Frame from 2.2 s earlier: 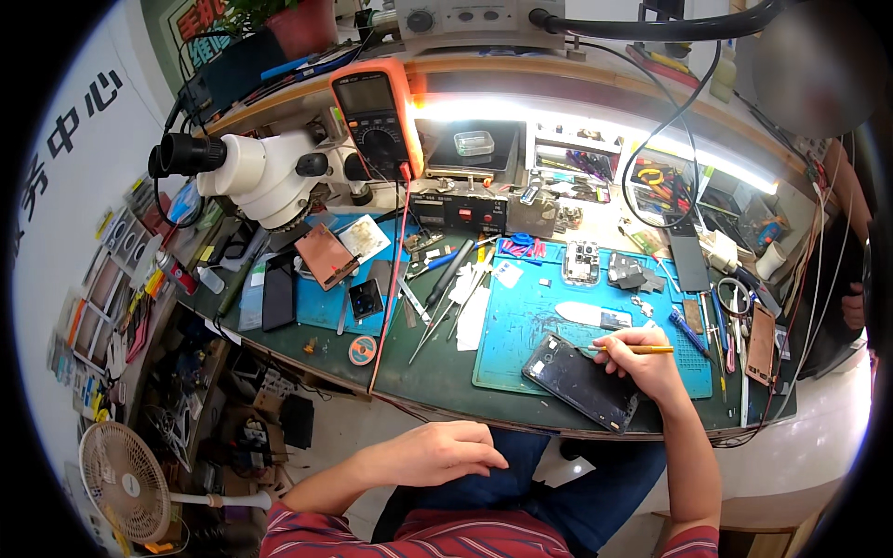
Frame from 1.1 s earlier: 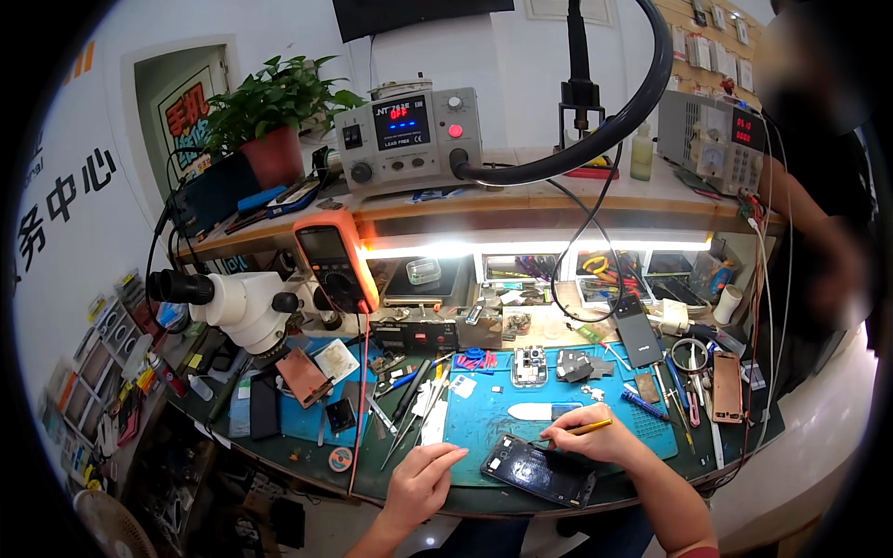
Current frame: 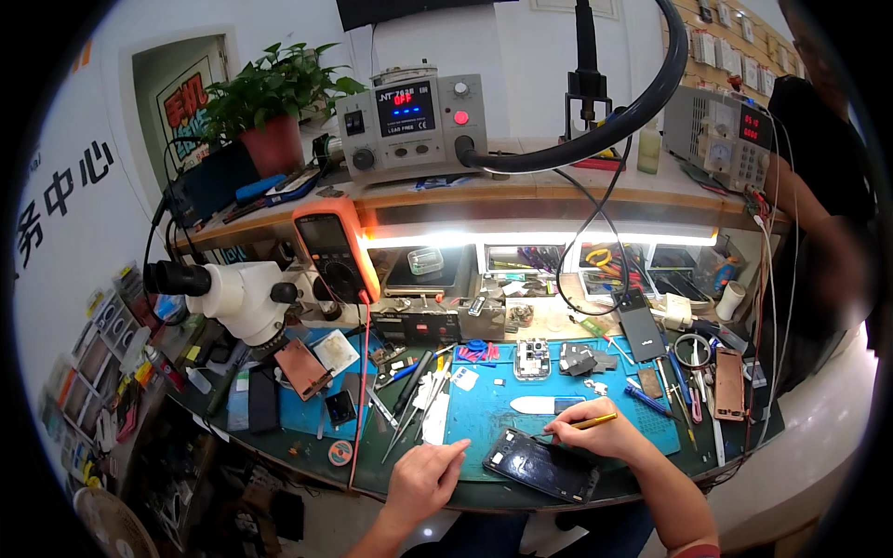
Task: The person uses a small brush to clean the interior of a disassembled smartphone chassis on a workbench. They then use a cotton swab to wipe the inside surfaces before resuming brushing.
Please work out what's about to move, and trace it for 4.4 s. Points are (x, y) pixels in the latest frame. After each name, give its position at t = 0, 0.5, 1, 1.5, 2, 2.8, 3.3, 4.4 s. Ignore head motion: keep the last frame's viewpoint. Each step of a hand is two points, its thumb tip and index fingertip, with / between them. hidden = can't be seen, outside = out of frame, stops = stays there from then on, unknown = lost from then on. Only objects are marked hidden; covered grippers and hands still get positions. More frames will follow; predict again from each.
gold-handled precision knife: (578, 425) (580, 426) (586, 423) (608, 438) (642, 453) (631, 454) (633, 456) (639, 455)
left hand: (459, 460)/(466, 442) (454, 467)/(459, 450) (553, 505)/(569, 470) stops
right hand: (555, 430)/(548, 433) (556, 428)/(548, 431) (559, 421)/(554, 428) (577, 435)/(571, 441) (617, 448)/(605, 455) (607, 445)/(595, 451) (607, 449)/(596, 454) (614, 449)/(602, 453)

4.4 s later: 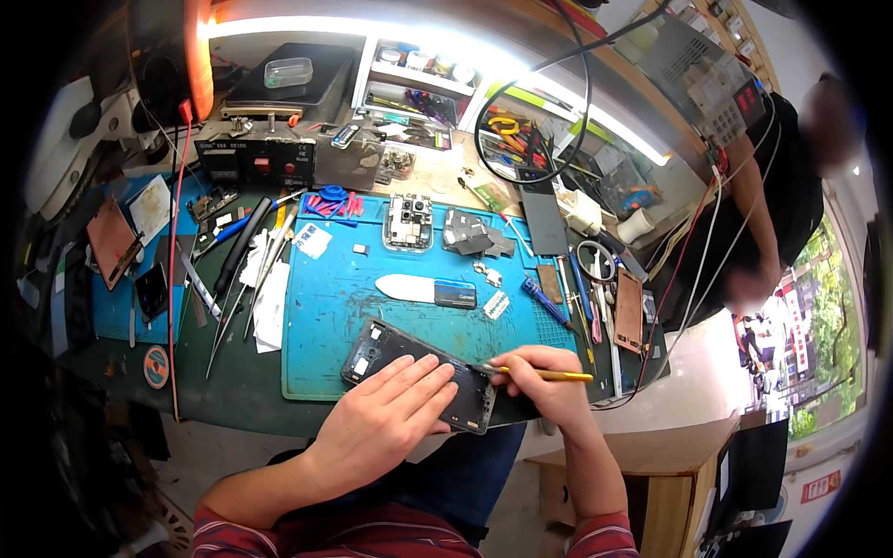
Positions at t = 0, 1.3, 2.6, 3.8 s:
black smartphone chassis: (419, 375) (417, 375) (385, 367) (402, 392)
gold-handled precision knife: (537, 372) (542, 381) (574, 431) (507, 415)
left hand: (440, 430)/(450, 387) (436, 429)/(448, 388) (405, 407)/(393, 332) (415, 425)/(403, 360)
right hand: (507, 360)/(490, 362) (517, 367)/(499, 369) (552, 420)/(558, 398) (480, 395)/(469, 382)

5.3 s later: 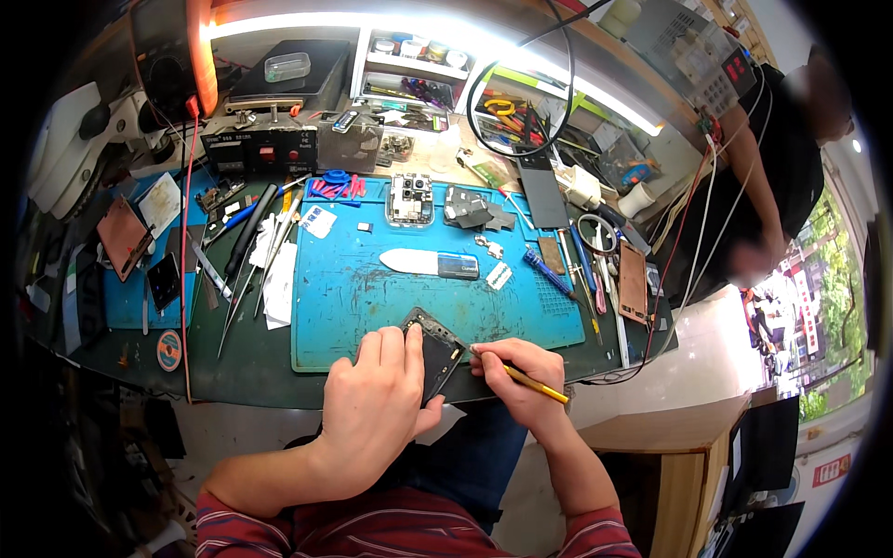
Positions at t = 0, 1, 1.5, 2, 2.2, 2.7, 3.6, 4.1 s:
gold-handled precision knife: (518, 375) (502, 387) (507, 387) (500, 385) (500, 384) (503, 383) (504, 352) (500, 360)
right hand: (486, 358)/(474, 349) (477, 367)/(477, 352) (477, 365)/(474, 349) (474, 363)/(469, 346) (474, 363)/(468, 345) (472, 362)/(466, 343) (475, 341)/(465, 324) (466, 346)/(456, 330)

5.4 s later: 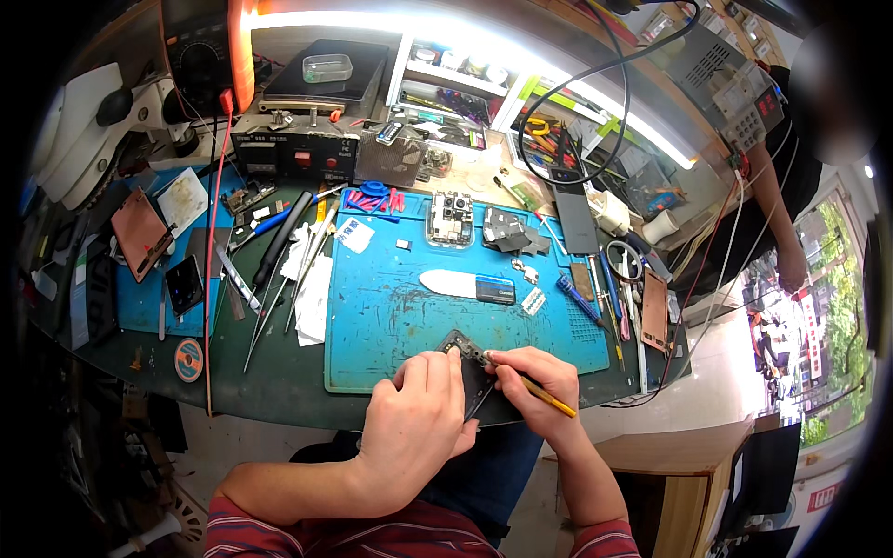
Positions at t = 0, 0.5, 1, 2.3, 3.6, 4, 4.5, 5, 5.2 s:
black smartphone chassis: (459, 385) (460, 383) (464, 384) (459, 385) (431, 382) stops
gold-handled precision knife: (532, 385) (529, 380) (525, 380) (528, 331) (535, 352) (532, 363) (528, 348) (538, 356) (537, 353)
left hand: (459, 421)/(448, 356) (459, 420)/(448, 355) (459, 418)/(449, 355) (458, 421)/(449, 357) (430, 424)/(453, 350) (432, 426)/(454, 350) (427, 428)/(456, 353) stops
right hand: (502, 370)/(489, 352) (498, 367)/(487, 351) (493, 364)/(485, 347) (490, 329)/(477, 328) (493, 347)/(484, 339) (489, 352)/(484, 340) (487, 349)/(480, 336) (497, 352)/(488, 342) (495, 351)/(487, 341)

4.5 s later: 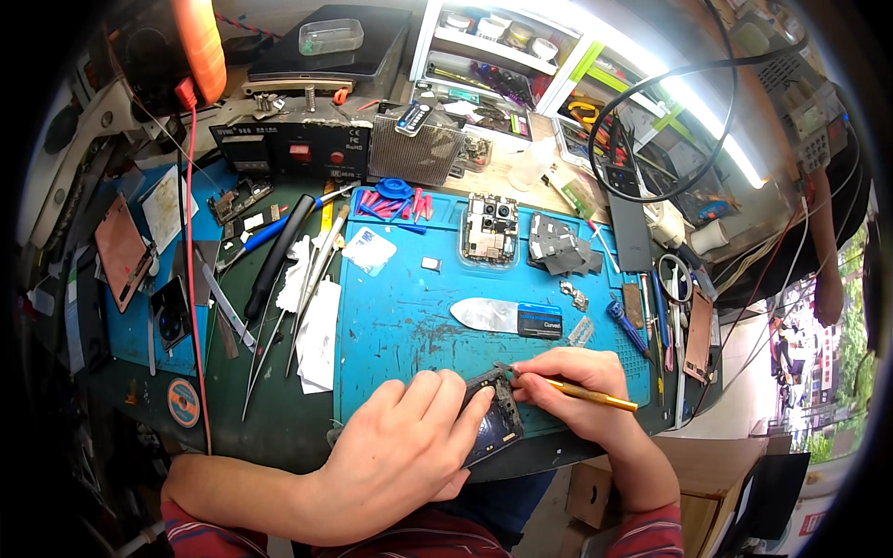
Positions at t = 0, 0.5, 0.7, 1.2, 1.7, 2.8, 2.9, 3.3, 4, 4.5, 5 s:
gold-handled precision knife: (569, 388) (579, 399) (579, 396) (581, 386) (577, 368) (578, 390) (577, 379) (571, 376) (574, 369) (579, 418) (552, 454)
right hand: (523, 385)/(515, 371) (533, 390)/(525, 379) (531, 389)/(523, 378) (532, 383)/(522, 374) (528, 376)/(515, 372) (526, 388)/(518, 374) (526, 380)/(514, 370) (520, 381)/(508, 374) (512, 382)/(503, 371) (530, 405)/(530, 384) (525, 427)/(522, 411)

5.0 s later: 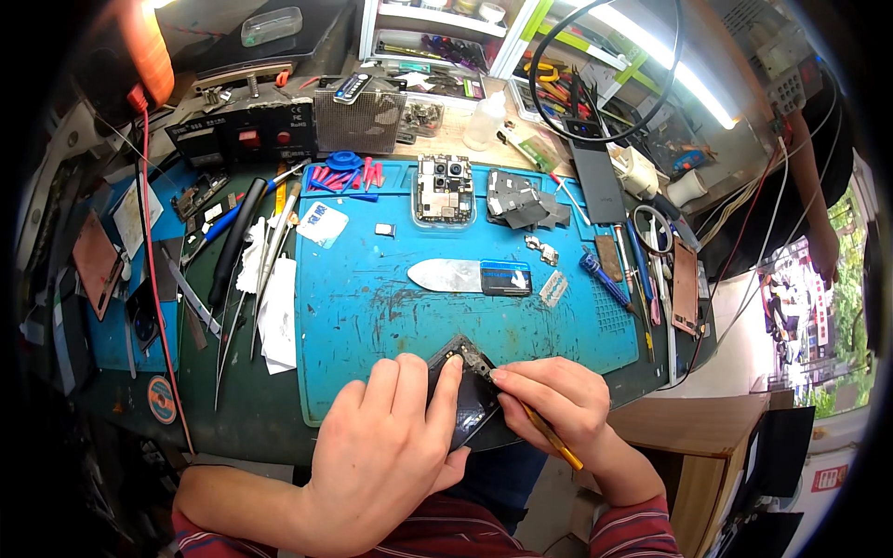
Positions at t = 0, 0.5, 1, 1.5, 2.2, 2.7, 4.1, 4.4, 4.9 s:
gold-handled precision knife: (537, 421) (537, 420) (538, 425) (548, 429) (556, 432) (549, 414) (532, 412) (527, 409) (565, 392)
right hand: (506, 395)/(498, 377) (501, 393)/(498, 375) (505, 391)/(501, 375) (511, 401)/(510, 387) (516, 416)/(518, 399) (509, 406)/(512, 385) (503, 401)/(493, 382) (501, 399)/(492, 380) (532, 371)/(537, 349)

